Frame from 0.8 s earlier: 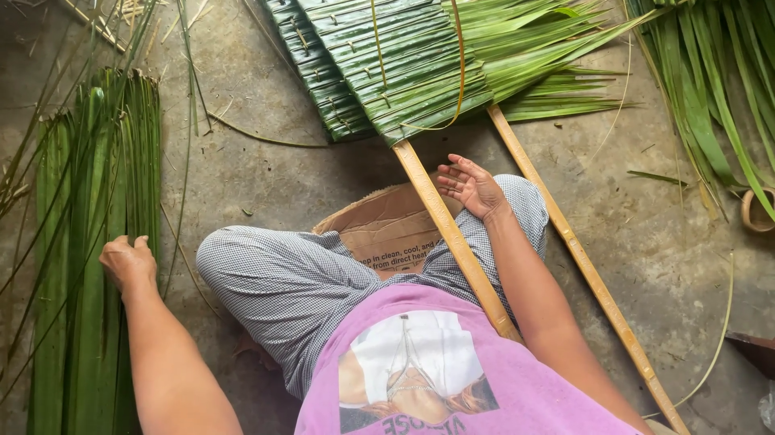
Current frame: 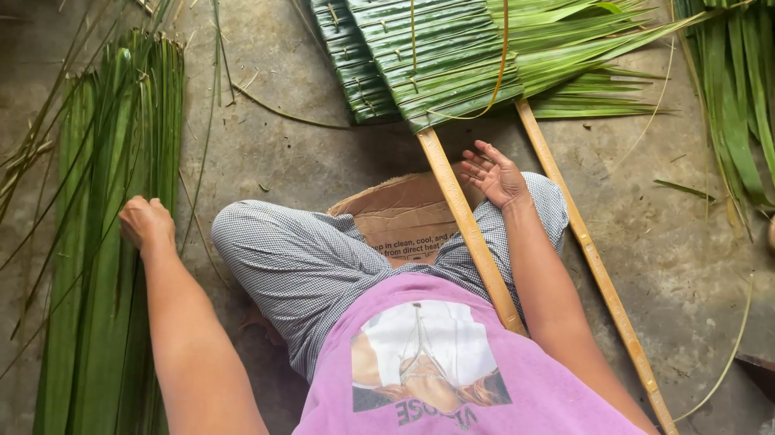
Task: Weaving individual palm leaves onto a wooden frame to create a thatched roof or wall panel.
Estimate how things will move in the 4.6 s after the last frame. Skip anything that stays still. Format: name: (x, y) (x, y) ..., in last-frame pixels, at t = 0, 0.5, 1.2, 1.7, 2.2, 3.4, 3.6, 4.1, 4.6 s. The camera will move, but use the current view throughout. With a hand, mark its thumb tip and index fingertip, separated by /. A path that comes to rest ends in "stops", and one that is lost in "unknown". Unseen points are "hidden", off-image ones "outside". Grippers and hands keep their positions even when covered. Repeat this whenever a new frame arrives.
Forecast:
pair of long green palm leaves: (124, 230) (125, 228) (133, 178) (246, 84) (364, 141) (368, 137) (369, 130) (336, 126) (351, 143)
left hand: (153, 203)/(152, 210) (151, 202)/(154, 210) (125, 187)/(110, 196) (203, 119)/(224, 90) (395, 142)/(389, 137) (402, 159)/(397, 127) (391, 143)/(392, 116) (352, 122)/(365, 101) (363, 138)/(375, 118)
right hand: (489, 148)/(478, 143) (490, 149)/(479, 143) (490, 149)/(479, 143) (502, 157)/(487, 126) (483, 139)/(460, 135) (464, 158)/(467, 127) (468, 143)/(471, 132) (474, 133)/(478, 143) (489, 138)/(495, 147)

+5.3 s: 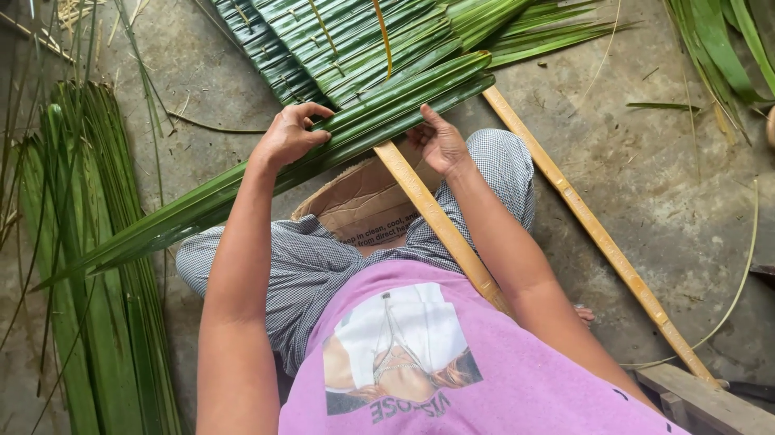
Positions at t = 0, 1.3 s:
right hand: (424, 103)/(424, 114) (393, 113)/(392, 119)

